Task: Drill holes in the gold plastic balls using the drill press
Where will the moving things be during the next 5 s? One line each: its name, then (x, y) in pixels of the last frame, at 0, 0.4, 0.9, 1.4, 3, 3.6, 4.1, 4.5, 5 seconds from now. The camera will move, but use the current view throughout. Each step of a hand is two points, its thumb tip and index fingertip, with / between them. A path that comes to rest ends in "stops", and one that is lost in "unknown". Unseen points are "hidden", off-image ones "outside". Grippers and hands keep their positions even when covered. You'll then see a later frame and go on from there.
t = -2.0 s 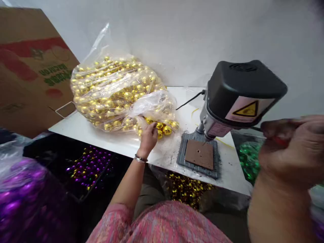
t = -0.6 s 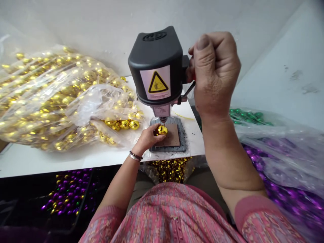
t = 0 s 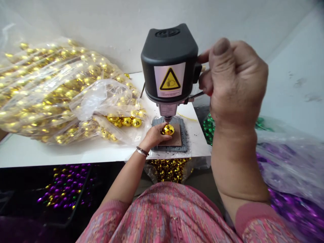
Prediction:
drill press feed lever with red knob: (201, 93) (194, 105) (191, 110) (191, 111) (196, 104) (199, 96) (198, 83) (200, 84) (203, 79)
gold plastic ball: (137, 122) (137, 122) (137, 122) (137, 122) (144, 128) (146, 126) (161, 129) (167, 129) (169, 130)
left hand: (171, 137)/(169, 123) (171, 138)/(170, 124) (172, 137)/(170, 124) (172, 138)/(171, 125) (145, 127)/(145, 122) (147, 127)/(146, 120) (164, 131)/(162, 123) (169, 135)/(167, 124) (171, 137)/(169, 123)
right hand: (219, 37)/(201, 64) (216, 84)/(197, 94) (211, 110)/(198, 113) (217, 120)/(203, 122) (225, 78)/(209, 85) (226, 59)/(211, 70) (216, 25)/(205, 40) (220, 26)/(202, 35) (217, 25)/(209, 45)

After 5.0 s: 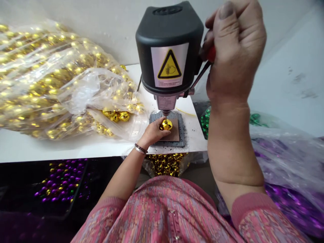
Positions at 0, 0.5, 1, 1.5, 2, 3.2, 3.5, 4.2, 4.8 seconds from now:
drill press feed lever with red knob: (205, 68) (191, 99) (190, 103) (189, 106) (198, 93) (196, 99) (196, 99) (195, 100) (202, 76)
gold plastic ball: (167, 125) (162, 126) (161, 128) (159, 129) (155, 143) hidden hidden hidden hidden
gold plastic ball: hidden hidden hidden hidden hidden (101, 123) (101, 123) (123, 129) (154, 127)
left hand: (169, 132)/(167, 118) (169, 132)/(168, 120) (170, 132)/(168, 120) (170, 133)/(168, 119) (168, 147)/(168, 129) (105, 121)/(104, 115) (120, 130)/(117, 123) (134, 130)/(125, 122) (158, 130)/(155, 121)
right hand: outside/(215, 26) (223, 81)/(201, 94) (216, 104)/(201, 109) (219, 115)/(204, 119) (240, 47)/(221, 65) (226, 74)/(216, 89) (228, 81)/(211, 92) (224, 87)/(212, 92) outside/(213, 28)

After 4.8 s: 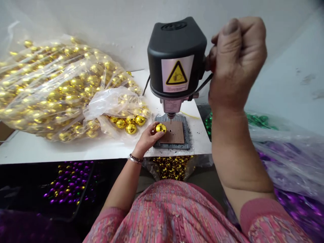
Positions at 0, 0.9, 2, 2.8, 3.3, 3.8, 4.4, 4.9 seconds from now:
drill press feed lever with red knob: (207, 81) (202, 83) (196, 103) (195, 109) (203, 96) (202, 98) (204, 98) (204, 79)
gold plastic ball: (160, 129) (174, 126) (170, 128) (169, 129) (167, 146) hidden hidden hidden
gold plastic ball: (131, 128) (131, 128) (131, 128) (131, 128) (131, 128) (132, 128) (148, 129) (162, 126)
left hand: (164, 132)/(160, 123) (171, 133)/(170, 121) (175, 134)/(172, 121) (175, 134)/(173, 123) (173, 153)/(174, 136) (135, 126)/(129, 122) (142, 126)/(148, 123) (166, 130)/(163, 124)
right hand: (237, 18)/(216, 39) (220, 15)/(214, 28) (216, 98)/(201, 105) (223, 116)/(209, 120) (239, 60)/(221, 71) (235, 69)/(216, 74) (233, 74)/(217, 79) (223, 5)/(215, 33)

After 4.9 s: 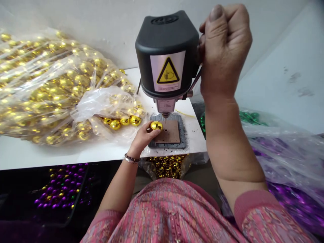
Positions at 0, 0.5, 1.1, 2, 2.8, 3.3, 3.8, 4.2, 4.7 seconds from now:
drill press feed lever with red knob: (197, 78) (195, 82) (201, 74) (192, 104) (191, 101) (195, 100) (195, 99) (196, 97) (198, 80)
gold plastic ball: (156, 126) (162, 126) (166, 127) (167, 127) (167, 128) (168, 178) hidden hidden hidden
gold plastic ball: (135, 121) (135, 121) (135, 121) (135, 121) (135, 121) (135, 121) (139, 119) (154, 125) (160, 126)
left hand: (161, 130)/(158, 123) (165, 130)/(163, 123) (168, 133)/(166, 120) (170, 133)/(167, 123) (170, 135)/(167, 121) (157, 145)/(156, 134) (142, 122)/(137, 118) (158, 128)/(157, 122) (165, 128)/(161, 121)
right hand: outside/(208, 28) (214, 8)/(210, 26) (216, 13)/(206, 33) (207, 105)/(197, 104) (223, 85)/(207, 93) (226, 70)/(212, 78) (225, 75)/(208, 83) (225, 77)/(208, 81) (214, 1)/(209, 32)

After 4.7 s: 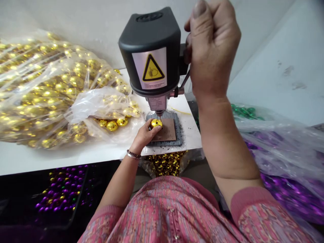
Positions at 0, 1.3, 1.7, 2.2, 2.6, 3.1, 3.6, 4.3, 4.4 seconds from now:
drill press feed lever with red knob: (187, 77) (181, 99) (180, 102) (180, 103) (184, 93) (184, 93) (183, 94) (183, 80) (183, 80)
gold plastic ball: (156, 124) (162, 125) (163, 125) (163, 124) (162, 128) hidden hidden hidden hidden
gold plastic ball: (122, 122) (122, 122) (122, 122) (122, 122) (122, 122) (123, 124) (133, 125) (151, 126) (154, 124)
left hand: (160, 127)/(157, 119) (167, 131)/(164, 120) (166, 131)/(163, 119) (167, 131)/(162, 119) (166, 134)/(162, 121) (130, 127)/(130, 122) (137, 128)/(134, 121) (152, 127)/(153, 120) (156, 127)/(155, 119)
right hand: outside/(192, 29) (194, 92)/(183, 97) (197, 107)/(186, 109) (200, 114)/(191, 118) (209, 57)/(194, 70) (208, 57)/(195, 67) (205, 68)/(194, 75) outside/(187, 27) outside/(187, 25)

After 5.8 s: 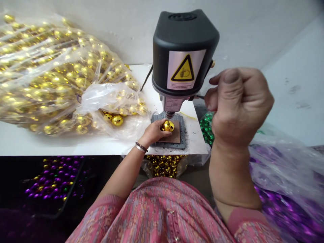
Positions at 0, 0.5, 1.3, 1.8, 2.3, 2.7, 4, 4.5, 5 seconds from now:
drill press feed lever with red knob: (204, 98) (199, 104) (206, 97) (206, 99) (206, 99) (207, 97) (208, 80) stops
gold plastic ball: (168, 126) (169, 127) (167, 130) (164, 167) hidden hidden hidden hidden hidden
gold plastic ball: (117, 120) (117, 120) (117, 120) (117, 120) (122, 120) (148, 124) hidden hidden hidden
gold plastic ball: hidden hidden hidden hidden hidden hidden hidden (121, 116) (150, 128)
left hand: (170, 133)/(169, 121) (170, 132)/(170, 125) (169, 137)/(168, 123) (158, 153)/(160, 137) (126, 123)/(123, 116) (143, 121)/(149, 118) (123, 124)/(122, 121) (129, 114)/(125, 112) (151, 131)/(149, 122)
right hand: (232, 74)/(210, 84) (214, 110)/(204, 110) (248, 66)/(224, 76) (250, 65)/(225, 75) (247, 73)/(222, 79) (247, 70)/(222, 76) (236, 14)/(226, 33) unknown

